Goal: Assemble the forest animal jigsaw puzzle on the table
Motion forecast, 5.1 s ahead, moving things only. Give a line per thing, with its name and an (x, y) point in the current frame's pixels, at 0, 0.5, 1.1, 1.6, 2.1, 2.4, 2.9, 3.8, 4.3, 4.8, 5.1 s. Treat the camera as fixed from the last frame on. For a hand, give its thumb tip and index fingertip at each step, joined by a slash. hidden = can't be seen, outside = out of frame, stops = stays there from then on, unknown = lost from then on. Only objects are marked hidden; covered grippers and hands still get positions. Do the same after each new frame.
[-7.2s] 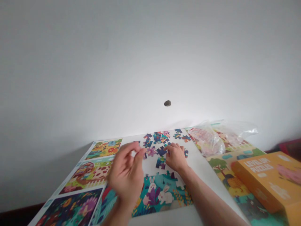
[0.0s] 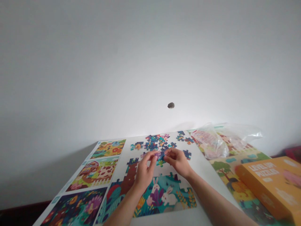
navy and purple puzzle piece: (161, 155) (168, 151) (180, 174) (181, 176) (181, 177) (181, 177) (178, 176) hidden hidden hidden hidden
left hand: (156, 157)/(157, 153) (168, 177)/(165, 155) (168, 189)/(177, 178) (168, 186)/(181, 186) (168, 187)/(183, 187) (168, 190)/(187, 187) (166, 179)/(173, 178) (158, 175)/(164, 179) (152, 164)/(150, 158) (154, 162)/(154, 160) (158, 166)/(159, 160)
right hand: (164, 157)/(165, 155) (172, 152)/(172, 151) (181, 171)/(185, 171) (183, 174)/(188, 174) (184, 174)/(188, 175) (183, 175)/(188, 174) (182, 183)/(187, 177) (169, 178)/(166, 172) (166, 183)/(161, 174) (174, 162)/(176, 164) (169, 163)/(171, 151)

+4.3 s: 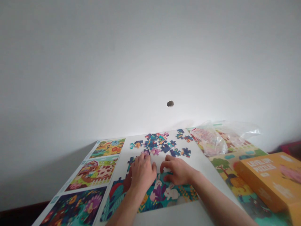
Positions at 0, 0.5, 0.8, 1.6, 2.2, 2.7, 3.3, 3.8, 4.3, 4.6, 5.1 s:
left hand: (152, 162)/(150, 157) (154, 160)/(154, 159) (158, 163)/(159, 158) (168, 182)/(164, 173) (169, 182)/(166, 174) (171, 181)/(167, 174) (169, 175)/(166, 173) (158, 163)/(156, 160) (155, 161)/(157, 156) (181, 201)/(178, 164) (144, 165)/(148, 156)
right hand: (166, 181)/(162, 172) (174, 160)/(175, 161) (169, 160)/(170, 149) (172, 154)/(176, 148) (175, 153)/(176, 147) (175, 153)/(176, 147) (177, 153)/(175, 147) (177, 152)/(172, 147) (177, 152)/(170, 147) (176, 147)/(171, 145) (165, 163)/(161, 161)

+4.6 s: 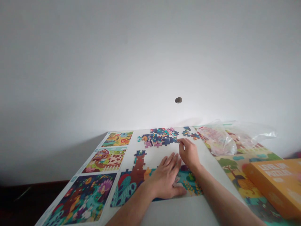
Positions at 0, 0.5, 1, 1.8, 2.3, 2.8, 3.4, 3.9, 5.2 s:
left hand: (185, 195)/(183, 160) (150, 158)/(154, 150) (152, 155)/(151, 153) (156, 157)/(155, 154) (184, 199)/(188, 171) (184, 200)/(189, 171) (183, 198)/(185, 169) (183, 195)/(185, 167) (169, 161)/(175, 157)
right hand: (182, 143)/(176, 142) (170, 158)/(167, 156) (168, 176)/(167, 172) (170, 173)/(167, 171) (176, 148)/(178, 154) (176, 148)/(177, 154) (183, 142)/(185, 150) (179, 143)/(182, 151) (167, 160)/(179, 165)

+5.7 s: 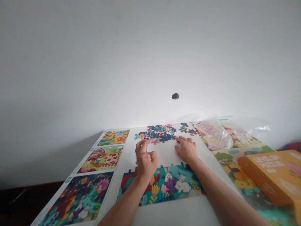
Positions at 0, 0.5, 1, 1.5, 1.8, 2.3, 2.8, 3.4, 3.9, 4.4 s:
navy puzzle piece with orange patch: (179, 139) (177, 143) (178, 143) (170, 143) (165, 145) (167, 150) (166, 148) (164, 147) stops
left hand: (151, 151)/(156, 142) (153, 149)/(158, 154) (160, 150)/(157, 147) (157, 149)/(150, 145) (163, 154)/(162, 141) (163, 153)/(165, 141) (160, 150)/(163, 144) (156, 148)/(160, 142) (155, 145)/(158, 144) (159, 148)/(162, 143)
right hand: (178, 146)/(177, 141) (176, 146)/(175, 142) (179, 144)/(177, 138) (175, 144)/(171, 143) (171, 146)/(167, 142) (171, 145)/(167, 145) (172, 144)/(167, 143) (171, 149)/(166, 147) (169, 147)/(168, 149) (168, 148)/(168, 150)

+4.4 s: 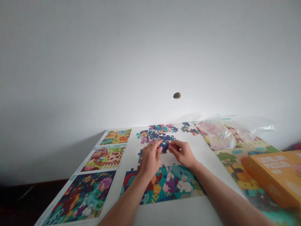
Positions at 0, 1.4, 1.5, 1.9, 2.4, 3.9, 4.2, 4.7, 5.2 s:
navy puzzle piece with orange patch: (164, 146) (161, 150) (160, 152) (154, 159) (153, 160) hidden (146, 145) (154, 151) (159, 150)
left hand: (160, 147)/(163, 142) (152, 144)/(156, 142) (146, 142)/(149, 139) (137, 143)/(141, 140) (141, 143)/(144, 141) (144, 138)/(142, 135) (146, 141)/(146, 138) (152, 147)/(155, 144) (149, 145)/(151, 140)
right hand: (169, 147)/(169, 149) (167, 151)/(163, 146) (166, 152)/(162, 148) (161, 159)/(155, 160) (160, 160)/(155, 161) (159, 179)/(154, 172) (163, 181)/(156, 173) (162, 157)/(157, 148) (164, 151)/(162, 148)

